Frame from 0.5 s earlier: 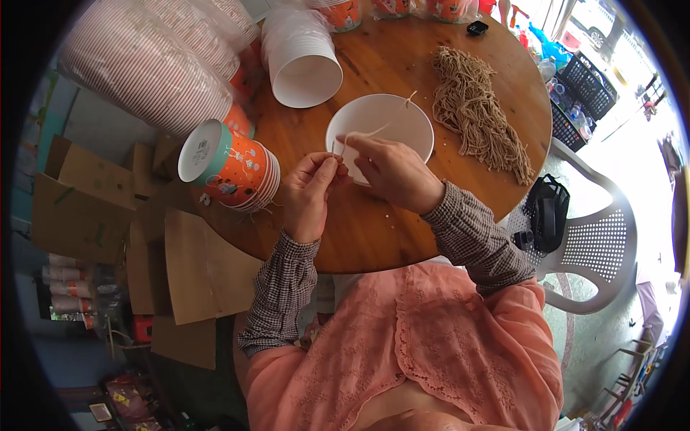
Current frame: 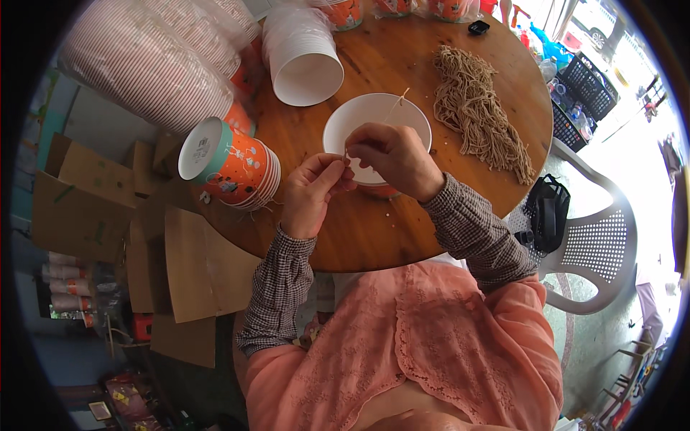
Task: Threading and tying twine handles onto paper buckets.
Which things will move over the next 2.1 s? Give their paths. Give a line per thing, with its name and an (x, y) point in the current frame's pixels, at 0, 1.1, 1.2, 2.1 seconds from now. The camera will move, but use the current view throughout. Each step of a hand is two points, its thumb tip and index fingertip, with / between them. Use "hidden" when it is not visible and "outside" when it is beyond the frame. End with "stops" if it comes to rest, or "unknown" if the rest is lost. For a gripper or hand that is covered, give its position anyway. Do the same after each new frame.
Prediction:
piece of tan twine: (348, 150) (348, 142) (347, 142) (350, 132)
right hand: (357, 151)/(352, 147) (359, 137)/(356, 136) (359, 137)/(356, 135) (365, 133)/(364, 122)

